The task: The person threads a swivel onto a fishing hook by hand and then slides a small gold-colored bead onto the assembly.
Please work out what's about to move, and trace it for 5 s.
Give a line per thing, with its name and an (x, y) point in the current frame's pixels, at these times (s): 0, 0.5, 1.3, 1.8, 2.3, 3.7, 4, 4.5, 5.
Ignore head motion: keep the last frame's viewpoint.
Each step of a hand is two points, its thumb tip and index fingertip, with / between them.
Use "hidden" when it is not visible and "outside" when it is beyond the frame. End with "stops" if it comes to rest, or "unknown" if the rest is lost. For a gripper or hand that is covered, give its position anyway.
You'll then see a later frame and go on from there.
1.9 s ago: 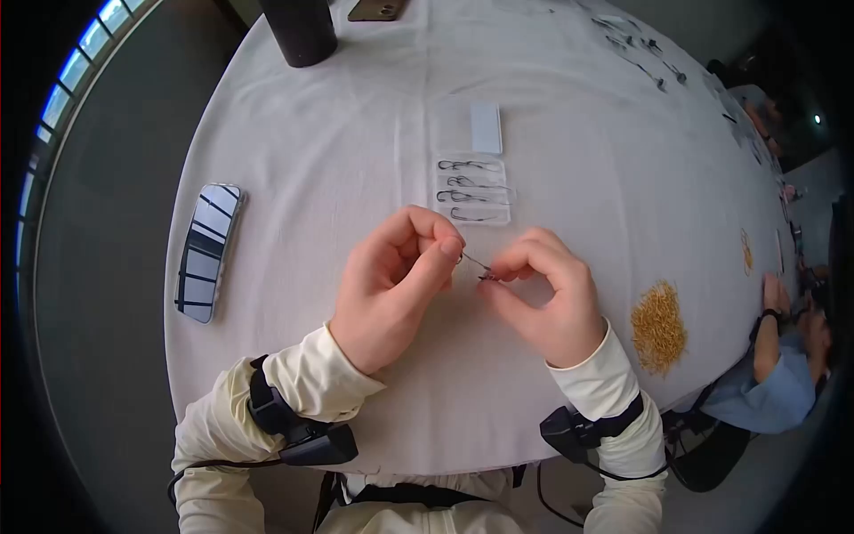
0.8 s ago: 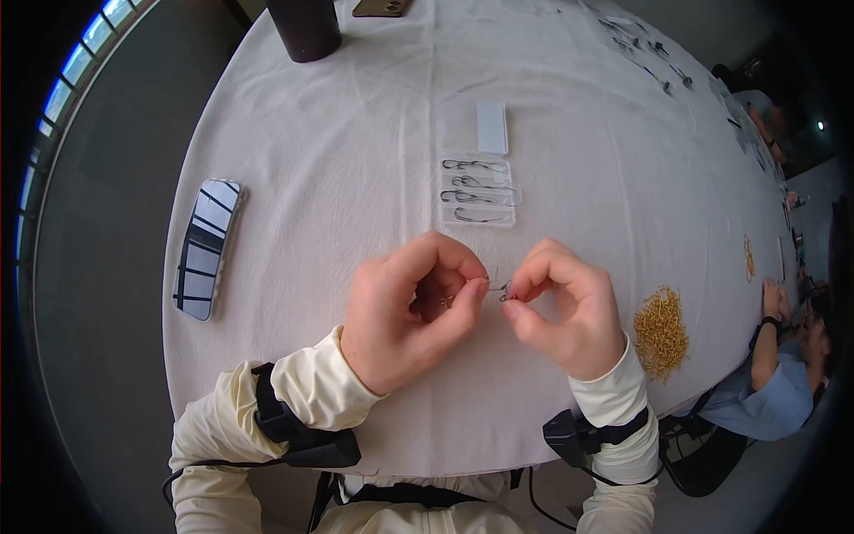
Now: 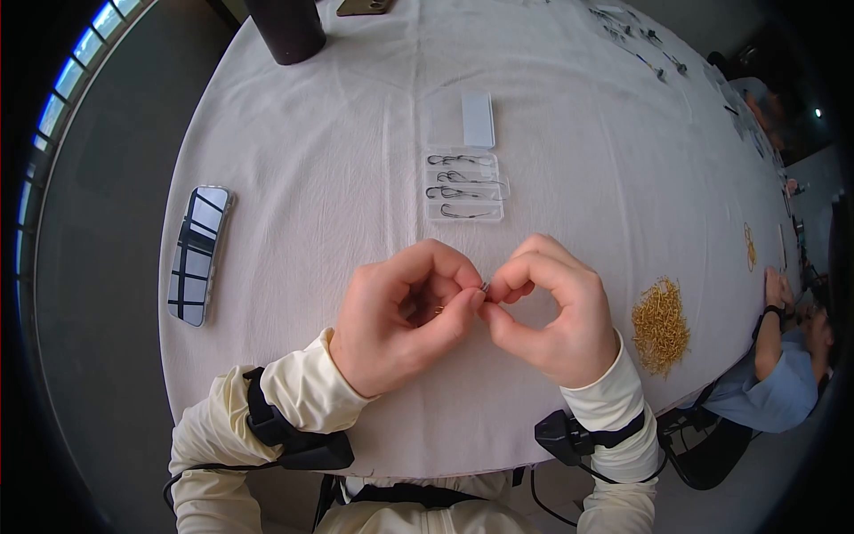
black fishing hook rig with gold swivel: (483, 288) (472, 270) (478, 268) (483, 277) (477, 269) (494, 289) (487, 287) stops
left hand: (470, 296)/(466, 291) (460, 273)/(461, 269) (464, 271)/(464, 264) (467, 287)/(462, 276) (465, 278)/(461, 272) (472, 290)/(466, 289) (467, 299)/(465, 294) (472, 288)/(464, 291) (461, 265)/(464, 271)
right hand: (490, 304)/(500, 296) (479, 307)/(487, 294) (483, 290)/(489, 276) (491, 294)/(500, 283) (490, 287)/(496, 278) (514, 297)/(511, 287) (501, 294)/(493, 287) (503, 292)/(499, 282) (514, 284)/(510, 271)

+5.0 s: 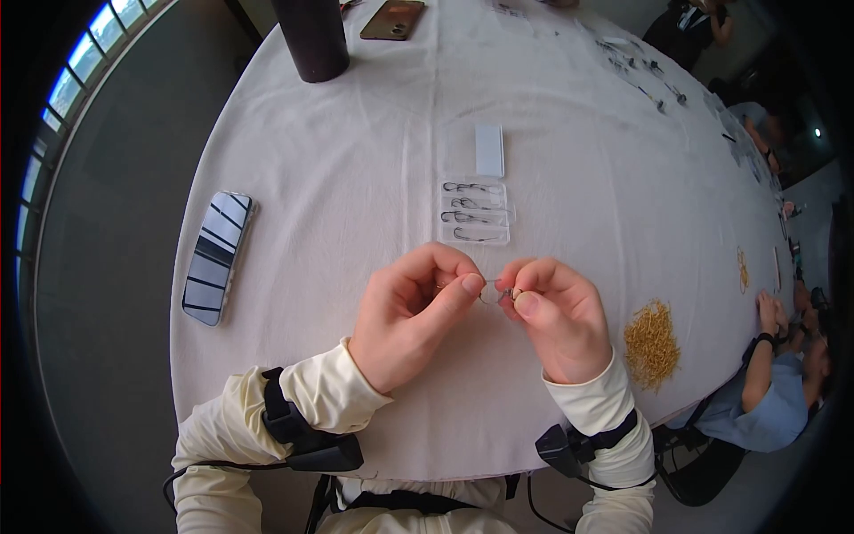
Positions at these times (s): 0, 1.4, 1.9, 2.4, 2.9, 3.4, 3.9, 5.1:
black fishing hook rig with gold swivel: (495, 296) (499, 303) (501, 309) (503, 315) (492, 316) (498, 316) (495, 312) (479, 311)
left hand: (475, 282)/(476, 287) (480, 318)/(478, 318) (471, 303)/(474, 307) (476, 304)/(472, 305) (477, 312)/(472, 308) (485, 326)/(484, 314) (473, 315)/(475, 308) (445, 282)/(463, 292)
right hand: (520, 299)/(516, 289) (512, 306)/(506, 299) (524, 319)/(522, 314) (524, 324)/(527, 317) (505, 322)/(503, 311) (510, 321)/(512, 312) (512, 320)/(514, 312) (534, 316)/(540, 311)

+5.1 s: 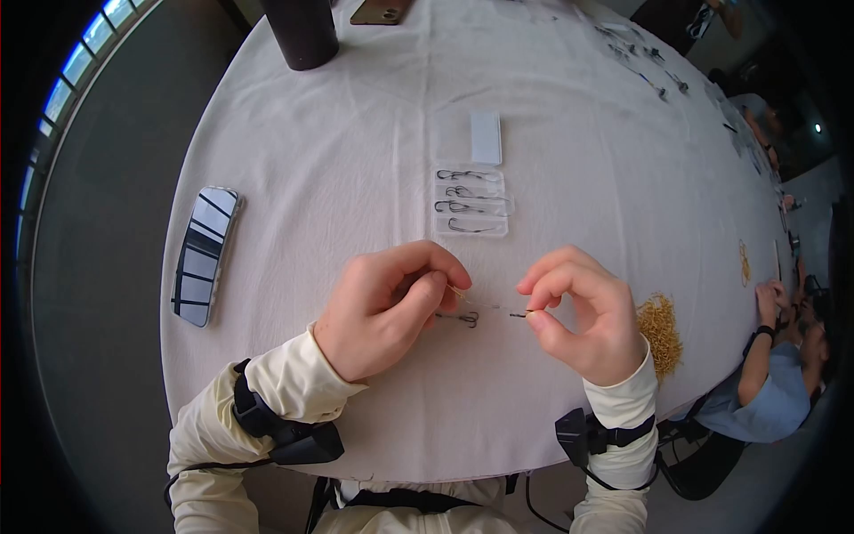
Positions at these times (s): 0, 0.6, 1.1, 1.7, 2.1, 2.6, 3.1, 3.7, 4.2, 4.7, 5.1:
black fishing hook rig with gold swivel: (475, 308) (459, 298) (452, 297) (438, 288) (456, 295) (460, 285) (464, 300) (473, 308) (478, 300) (487, 297) (487, 300)
left hand: (439, 278)/(459, 288) (399, 287)/(419, 273) (380, 282)/(405, 269) (406, 282)/(412, 269) (432, 293)/(435, 285) (443, 265)/(446, 262) (446, 298)/(443, 290) (441, 302)/(454, 291) (469, 306)/(467, 297) (460, 308)/(465, 297) (461, 309)/(470, 297)
right hand: (535, 314)/(541, 308) (516, 296)/(522, 292) (521, 296)/(525, 286) (458, 307)/(461, 301) (469, 308)/(474, 301) (503, 283)/(499, 274) (481, 302)/(484, 299) (491, 310)/(495, 308) (496, 317)/(499, 312) (508, 308)/(517, 303) (505, 304)/(514, 301)

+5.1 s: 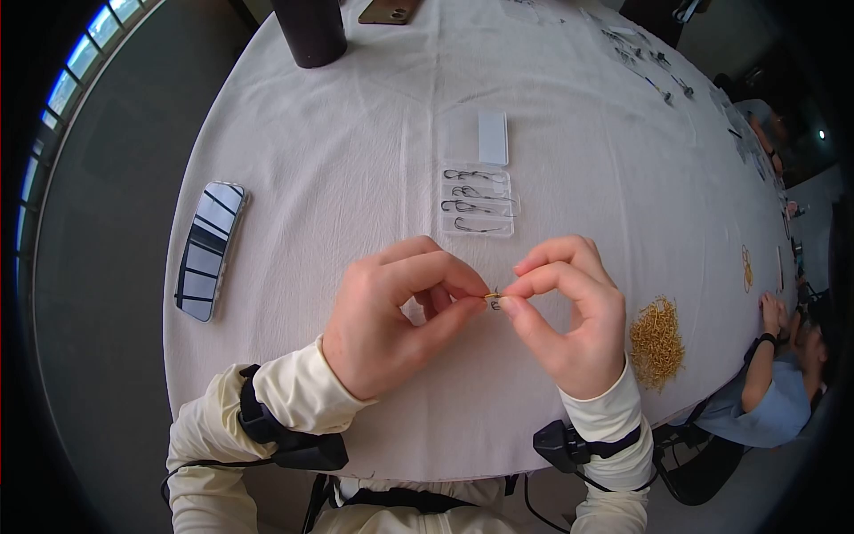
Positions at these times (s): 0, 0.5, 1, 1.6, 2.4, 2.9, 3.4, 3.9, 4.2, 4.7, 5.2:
black fishing hook rig with gold swivel: (492, 299) (491, 298) (494, 302) (488, 308) (491, 301) (494, 305) (488, 305) (489, 303) (489, 305) (471, 290) (478, 286)
left hand: (466, 307)/(475, 295) (460, 303)/(475, 288) (468, 301)/(472, 297) (463, 314)/(470, 306) (478, 308)/(472, 306) (485, 314)/(478, 312) (481, 301)/(473, 304) (473, 300)/(467, 296) (488, 292)/(488, 300) (460, 259)/(466, 279) (463, 259)/(476, 277)
right hand: (510, 303)/(520, 300) (507, 304)/(513, 298) (504, 306)/(510, 298) (500, 311)/(507, 303) (500, 309)/(507, 305) (505, 306)/(514, 301) (503, 302)/(508, 299) (504, 302)/(512, 300) (505, 300)/(510, 297) (506, 302)/(504, 287) (485, 301)/(497, 286)

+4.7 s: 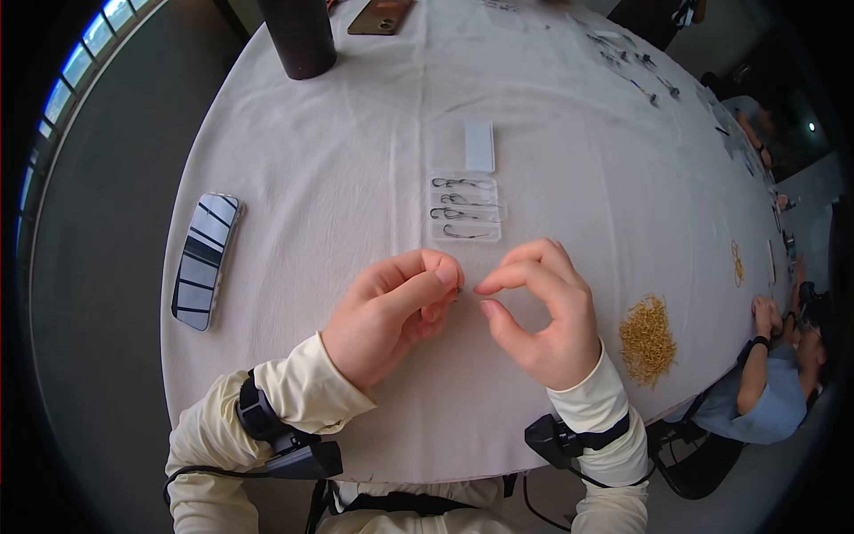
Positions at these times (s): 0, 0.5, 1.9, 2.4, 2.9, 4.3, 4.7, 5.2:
black fishing hook rig with gold swivel: (459, 294) (466, 290) (480, 304) (482, 312) (466, 288) (478, 297) stops
left hand: (447, 265)/(454, 284) (451, 264)/(464, 281) (468, 293)/(466, 291) (472, 314)/(473, 308) (457, 282)/(459, 284) (466, 309)/(459, 303) stops
right hand: (494, 304)/(491, 290) (474, 304)/(484, 290) (488, 308)/(491, 306) (496, 310)/(500, 307) (488, 300)/(487, 277) (499, 302)/(501, 293) (501, 313)/(505, 299) (505, 306)/(505, 315)

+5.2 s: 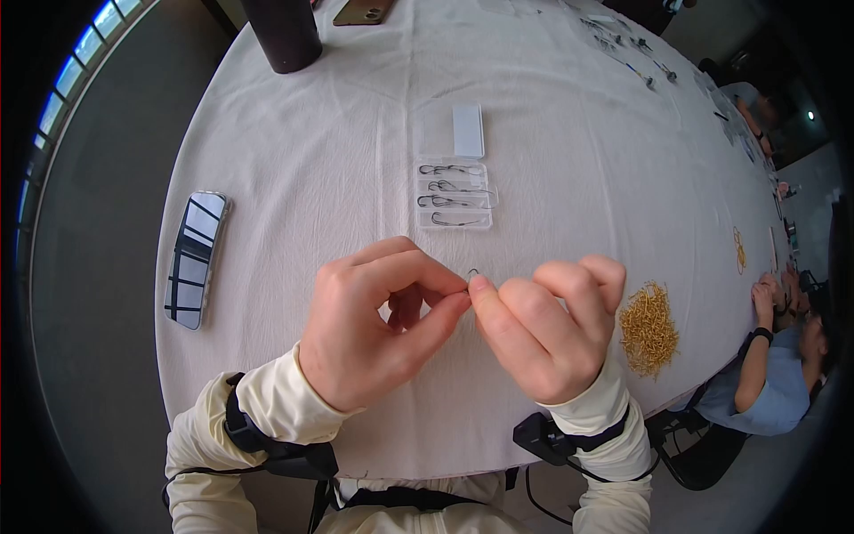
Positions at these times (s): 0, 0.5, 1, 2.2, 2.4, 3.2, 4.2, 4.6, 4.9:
left hand: (451, 305)/(447, 297) (439, 303)/(435, 302) (444, 305)/(436, 302) (456, 278)/(457, 288) (453, 278)/(451, 289) (442, 275)/(444, 292) (447, 266)/(449, 293) (443, 265)/(452, 290) (443, 255)/(449, 288)
right hand: (495, 296)/(495, 306) (491, 302)/(484, 298) (480, 295)/(477, 283) (505, 275)/(502, 270) (508, 267)/(492, 265) (498, 265)/(488, 270) (475, 290)/(488, 290) stops

